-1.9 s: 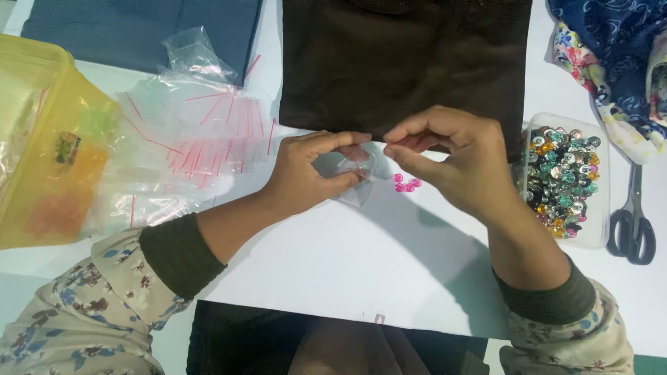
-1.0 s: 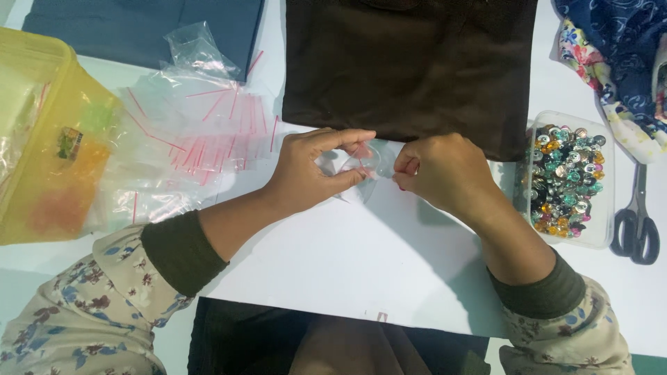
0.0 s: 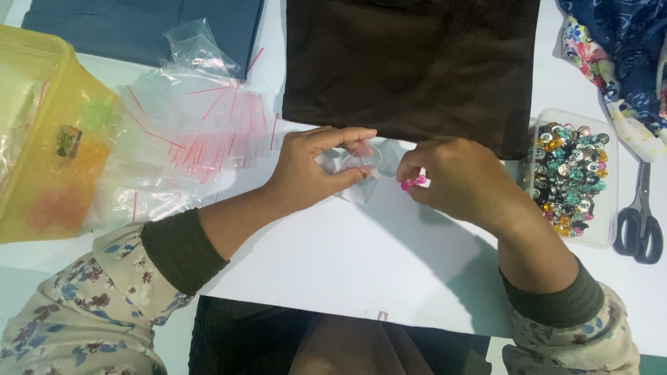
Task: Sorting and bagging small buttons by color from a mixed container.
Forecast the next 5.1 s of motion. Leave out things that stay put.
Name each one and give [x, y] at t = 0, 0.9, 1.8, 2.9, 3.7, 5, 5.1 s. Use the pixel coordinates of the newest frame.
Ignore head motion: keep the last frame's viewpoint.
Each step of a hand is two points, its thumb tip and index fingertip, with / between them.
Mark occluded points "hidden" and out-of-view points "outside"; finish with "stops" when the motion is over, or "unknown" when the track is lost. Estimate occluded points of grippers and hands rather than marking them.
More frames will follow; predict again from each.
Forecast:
pink button: [406, 185] [377, 153] [337, 306] hidden hidden hidden hidden
pink button: [421, 179] [421, 179] [421, 179] [421, 179] [383, 157] hidden hidden
right hand: [414, 186]/[405, 180] [381, 155]/[376, 141] [347, 310]/[323, 297] [431, 193]/[419, 175] [392, 164]/[394, 136] [385, 164]/[381, 144] [382, 166]/[384, 152]

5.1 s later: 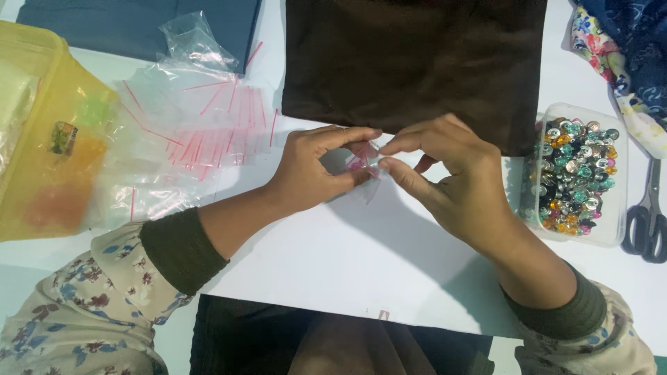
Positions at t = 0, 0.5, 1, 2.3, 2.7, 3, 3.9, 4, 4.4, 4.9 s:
small clear zip bag: [366, 165] [373, 150] [363, 158] outside hidden hidden hidden hidden hidden hidden
left hand: [377, 173]/[376, 133] [366, 157]/[373, 125] [370, 143]/[368, 134] outside outside [29, 191]/[8, 145] [180, 113]/[198, 68] [248, 116]/[279, 90] [555, 175]/[581, 156] [547, 211]/[567, 199]
right hand: [381, 166]/[384, 151] [387, 154]/[388, 145] [375, 147]/[385, 114] outside [24, 187]/[15, 195] [15, 161]/[10, 152] [302, 142]/[300, 140] [374, 149]/[373, 146] [602, 147]/[599, 139] [613, 223]/[596, 217]

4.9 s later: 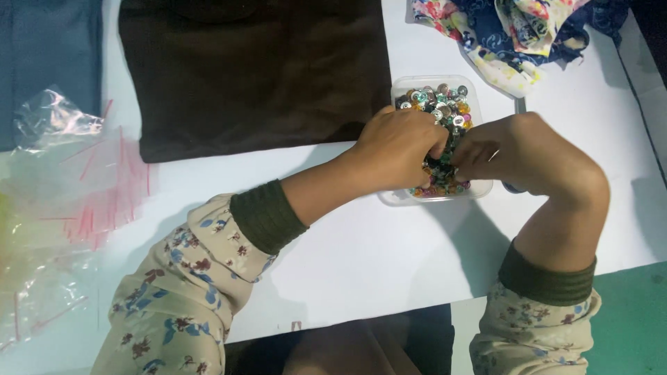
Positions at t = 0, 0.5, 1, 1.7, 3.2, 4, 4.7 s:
pink button: hidden hidden hidden hidden hidden [447, 124] [433, 153]
left hand: [418, 175]/[429, 161] [436, 150]/[438, 147] [429, 122]/[449, 109] [425, 120]/[443, 106] [417, 135]/[421, 131] [449, 136]/[451, 115] [432, 154]/[433, 150]
right hand: [470, 171]/[458, 169] [449, 156]/[448, 147] [477, 108]/[470, 99] [456, 121]/[455, 113] [444, 179]/[442, 174] [447, 128]/[449, 118] [490, 177]/[459, 167]

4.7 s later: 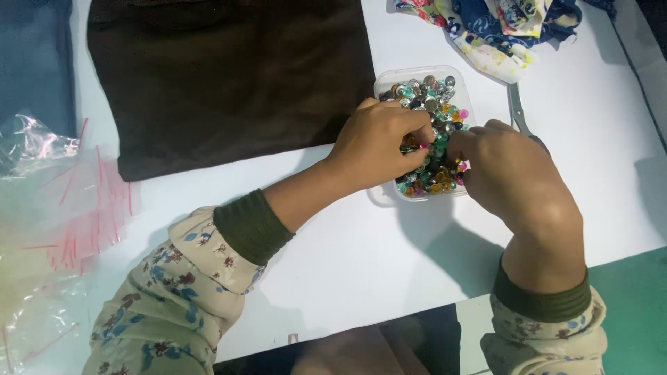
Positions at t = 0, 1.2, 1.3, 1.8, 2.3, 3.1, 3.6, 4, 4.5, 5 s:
pink button: [423, 147] [321, 162] [296, 173] [265, 169] stops
pink button: [462, 166] hidden hidden [276, 165] [275, 170] [277, 164] stops
pink button: hidden hidden hidden hidden hidden [460, 113] [443, 123] [427, 132] stops
left hand: [422, 149]/[422, 145] [324, 175]/[313, 166] [293, 179]/[285, 172] [254, 179]/[253, 169] [258, 188]/[259, 152] [386, 123]/[407, 122] [427, 133]/[440, 110] [432, 136]/[433, 130] [427, 142]/[426, 134] [425, 141]/[425, 135]
right hand: [484, 168]/[451, 160] [329, 183]/[325, 178] [299, 185]/[294, 184] [274, 168]/[261, 156] [273, 170]/[261, 162] [466, 115]/[460, 101] [436, 130]/[439, 122] [466, 151]/[471, 149] [467, 138]/[460, 131] [466, 142]/[449, 131]

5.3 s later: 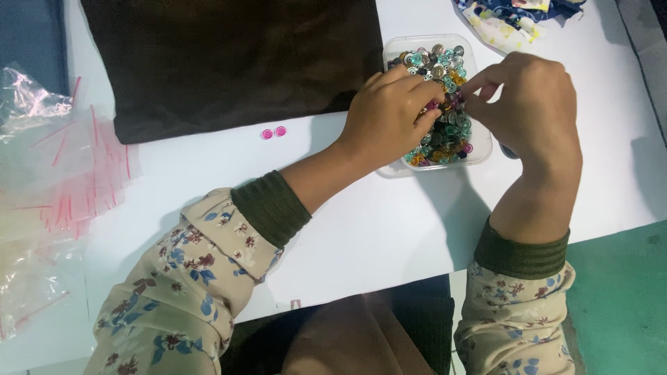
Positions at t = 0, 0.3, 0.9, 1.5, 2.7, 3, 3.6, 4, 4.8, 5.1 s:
pink button: [431, 105] [432, 106] [297, 118] hidden [270, 146] stops
pink button: [459, 99] [424, 106] [339, 123] [284, 147] stops
left hand: [436, 110]/[436, 103] [433, 109]/[434, 105] [300, 126]/[305, 116] [260, 154]/[257, 144] [403, 116]/[408, 102] [418, 99]/[427, 91] [417, 87]/[437, 65] [421, 82]/[440, 64] [417, 75]/[428, 72] [424, 82]/[425, 80]
right hand: [477, 99]/[462, 88] [457, 107]/[460, 97] [331, 127]/[332, 118] [282, 145]/[282, 145] [486, 71]/[473, 62] [468, 86]/[444, 82] [455, 77]/[441, 55] [456, 67]/[435, 59] [469, 69]/[453, 63] [481, 53]/[462, 38]

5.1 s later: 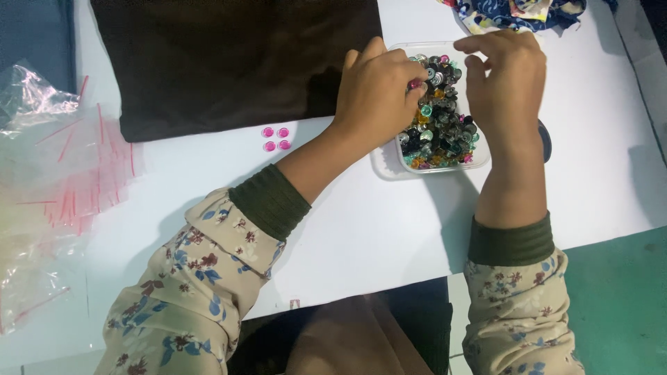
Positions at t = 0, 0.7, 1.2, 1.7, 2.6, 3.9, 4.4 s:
pink button: [415, 84] [415, 81] [423, 95] [422, 96] [282, 151] hidden [274, 155]
pink button: hidden hidden hidden hidden [313, 148] hidden [288, 153]
left hand: [421, 86]/[422, 85] [421, 85]/[425, 80] [428, 94]/[433, 93] [428, 98]/[434, 93] [274, 159]/[271, 155] [332, 139]/[340, 139] [410, 72]/[426, 63]
right hand: [476, 59]/[458, 45] [452, 76]/[442, 68] [475, 118]/[465, 111] [468, 112]/[463, 103] [300, 153]/[307, 142] [424, 59]/[416, 49] [459, 56]/[444, 54]

